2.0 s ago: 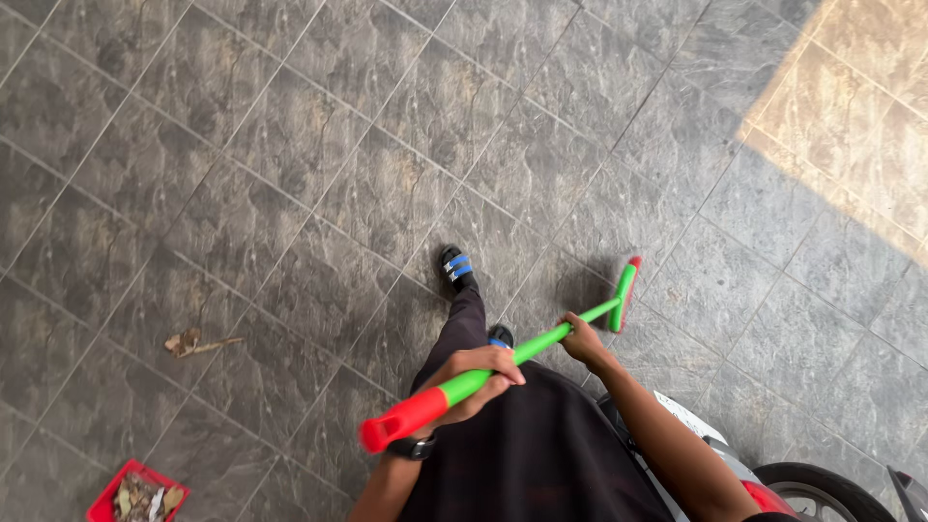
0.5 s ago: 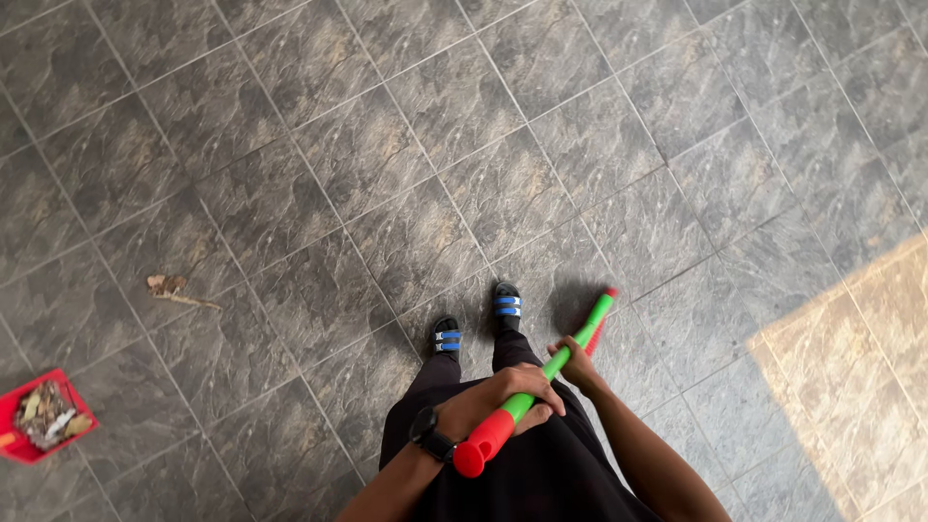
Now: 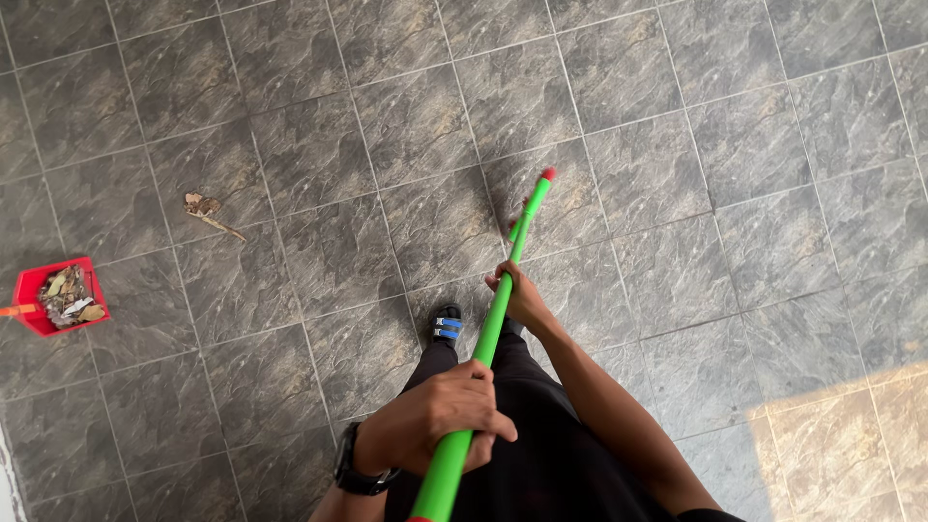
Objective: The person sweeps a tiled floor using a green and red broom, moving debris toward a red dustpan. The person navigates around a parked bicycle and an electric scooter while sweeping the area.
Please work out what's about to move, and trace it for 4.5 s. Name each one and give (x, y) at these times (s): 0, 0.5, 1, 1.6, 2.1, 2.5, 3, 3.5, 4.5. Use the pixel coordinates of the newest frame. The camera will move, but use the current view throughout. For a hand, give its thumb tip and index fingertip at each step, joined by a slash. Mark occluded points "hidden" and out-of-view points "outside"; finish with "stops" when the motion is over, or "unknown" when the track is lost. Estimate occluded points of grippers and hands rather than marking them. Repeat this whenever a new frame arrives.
green and red broom: (496, 316) (557, 343) (418, 319) (427, 339) (318, 353) (337, 365) (299, 367) (347, 380) (201, 425)
left hand: (492, 439)/(503, 442) (536, 391)/(547, 389) (436, 424)/(439, 424) (371, 394)/(378, 394) (279, 463)/(276, 455) (217, 433)/(241, 416) (259, 461)/(251, 461) (226, 470)/(241, 460) outside
right hand: (488, 280)/(499, 280) (563, 319)/(568, 315) (411, 284)/(420, 275) (450, 311)/(456, 303) (342, 305)/(347, 297) (384, 333)/(382, 325) (321, 317)/(325, 310) (406, 335)/(404, 327) (298, 356)/(294, 344)

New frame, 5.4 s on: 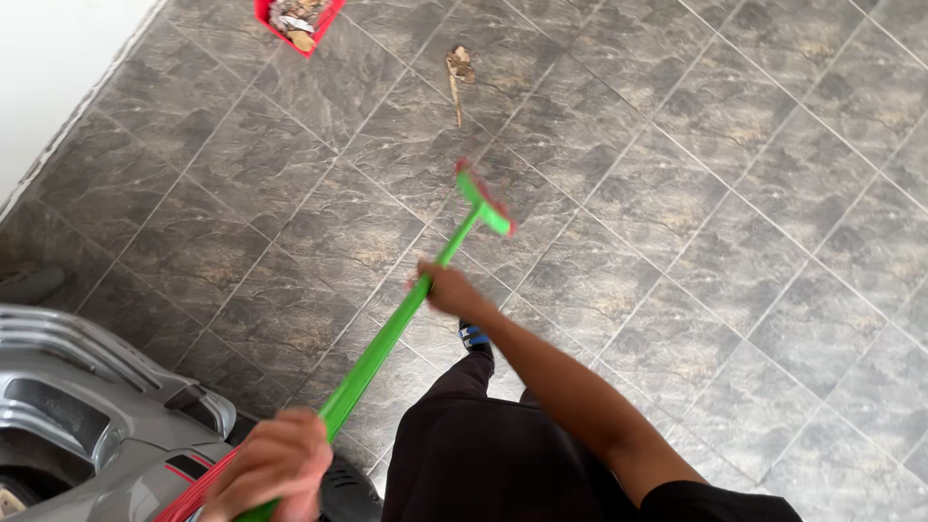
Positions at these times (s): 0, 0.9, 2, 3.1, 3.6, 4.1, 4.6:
green and red broom: (394, 328) (380, 342) (437, 318) (501, 301) (682, 380) (697, 306) (734, 318)
left hand: (317, 483)/(309, 468) (352, 451)/(349, 448) (392, 415)/(390, 398) (507, 443)/(515, 421) (699, 408)/(704, 404) (815, 360)/(833, 362) (858, 324)/(862, 330)
right hand: (407, 283)/(422, 285) (393, 285)/(400, 283) (456, 262)/(461, 254) (507, 254)/(511, 252) (676, 362)/(685, 355) (642, 275)/(645, 277) (677, 313)/(685, 310)

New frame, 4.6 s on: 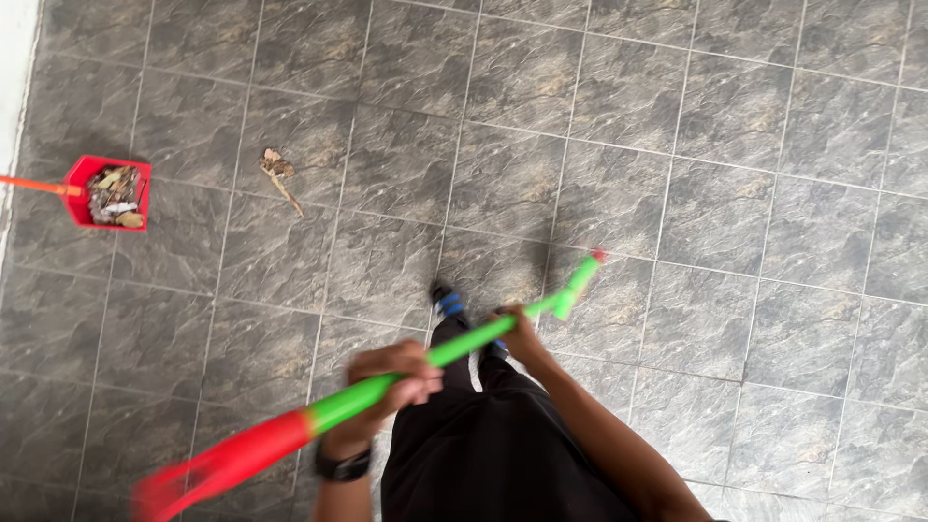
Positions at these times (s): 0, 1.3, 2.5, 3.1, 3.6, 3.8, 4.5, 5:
green and red broom: (471, 341) (499, 241) (631, 249) (641, 177) (627, 117) (690, 125) (675, 110) (793, 150)
left hand: (416, 380)/(430, 378) (453, 238)/(465, 236) (675, 246)/(685, 240) (697, 138)/(706, 135) (687, 48)/(709, 40) (725, 72)/(735, 70) (804, 50)/(822, 47) (866, 102)/(874, 97)
right hand: (491, 323)/(500, 315) (521, 255)/(523, 234) (606, 258)/(613, 254) (603, 196)/(614, 191) (593, 155)/(602, 151) (665, 156)/(673, 149) (609, 147)/(618, 145) (740, 173)/(744, 180)

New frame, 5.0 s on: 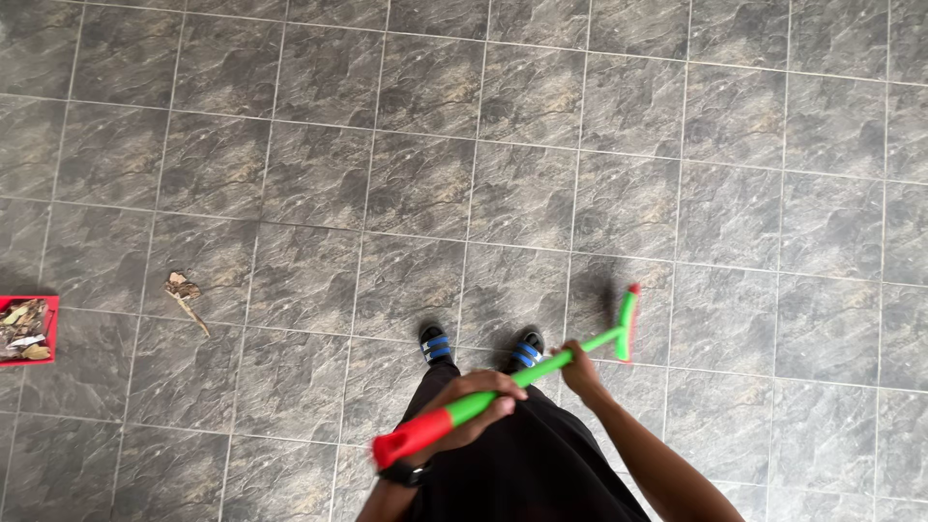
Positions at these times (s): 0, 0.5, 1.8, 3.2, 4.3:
green and red broom: (542, 368) (527, 339) (642, 206) (792, 235) (866, 225)
left hand: (512, 406)/(521, 399) (549, 413)/(559, 418) (705, 200)/(720, 200) (926, 220)/outside outside
right hand: (544, 346)/(553, 350) (504, 317)/(511, 315) (601, 214)/(605, 222) (727, 245)/(731, 247) (773, 231)/(777, 234)

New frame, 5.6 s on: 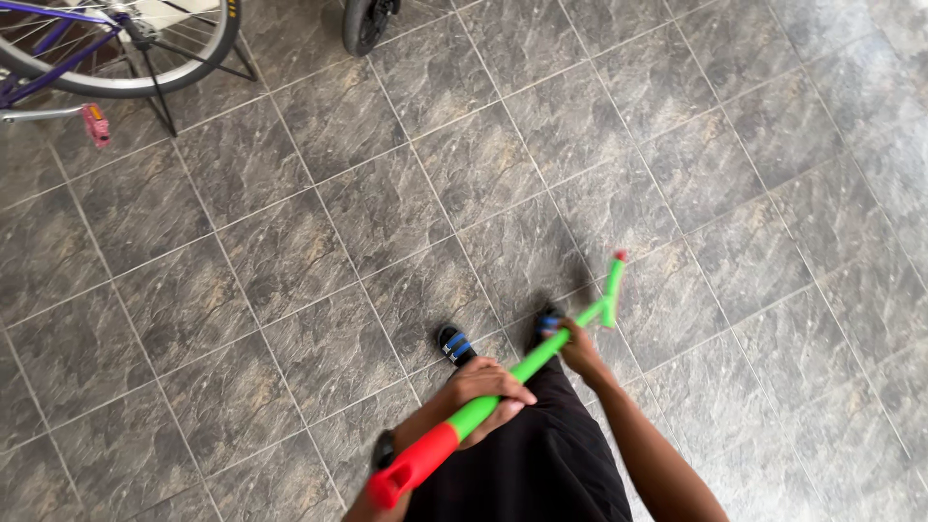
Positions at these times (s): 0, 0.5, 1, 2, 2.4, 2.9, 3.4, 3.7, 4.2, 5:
green and red broom: (541, 354) (566, 323) (606, 313) (637, 231) (677, 205) (604, 135) (667, 106) (752, 104) (679, 98) (784, 91)
left hand: (521, 405)/(527, 402) (602, 375)/(610, 375) (668, 372)/(688, 370) (772, 277)/(785, 269) (701, 181)/(711, 176) (660, 96)/(674, 89) (731, 63)/(751, 52) (797, 69)/(806, 63) (827, 34)/(840, 26) (846, 55)/(857, 47)
right hand: (542, 331)/(550, 325) (543, 300)/(547, 298) (574, 302)/(576, 294) (579, 234)/(585, 233) (652, 220)/(660, 223) (565, 163)/(572, 166) (632, 144)/(634, 142) (715, 132)/(716, 129) (609, 138)/(613, 133) (739, 113)/(733, 110)

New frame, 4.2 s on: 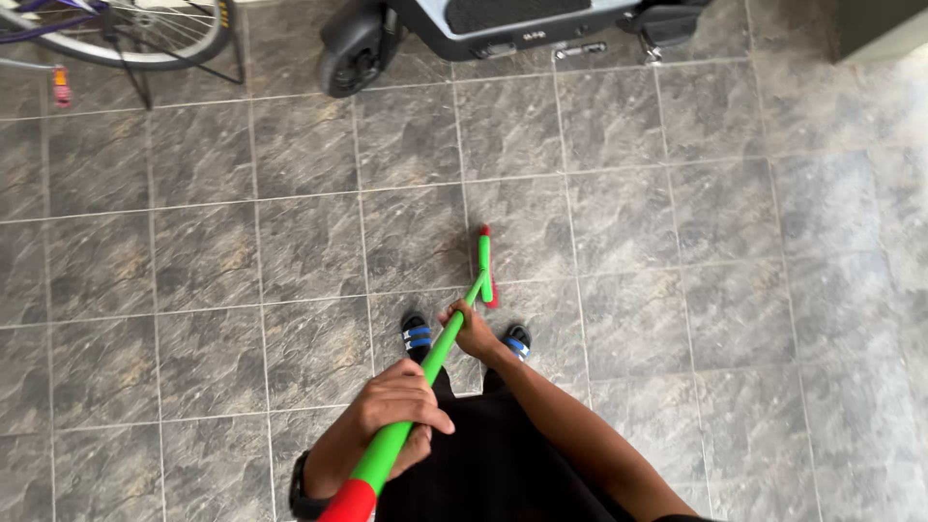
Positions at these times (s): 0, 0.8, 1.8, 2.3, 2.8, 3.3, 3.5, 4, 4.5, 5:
green and red broom: (442, 345) (582, 366) (577, 267) (453, 192) (526, 153) (533, 122) (497, 125) (487, 162) (507, 136) (477, 170)
left hand: (436, 429)/(443, 432) (561, 405)/(573, 403) (557, 278)/(563, 274) (445, 192)/(456, 182) (496, 142)/(502, 133) (538, 71)/(542, 57) (502, 69)/(505, 41) (461, 174)/(454, 165) (517, 154)/(514, 149) (479, 181)/(477, 187)
right hand: (441, 317)/(451, 311) (585, 341)/(588, 332) (588, 269)/(595, 250) (453, 210)/(462, 209) (548, 175)/(544, 162) (527, 156)/(530, 152) (500, 164)/(501, 158) (508, 156)/(495, 147) (510, 125)/(496, 115) (482, 173)/(478, 166)

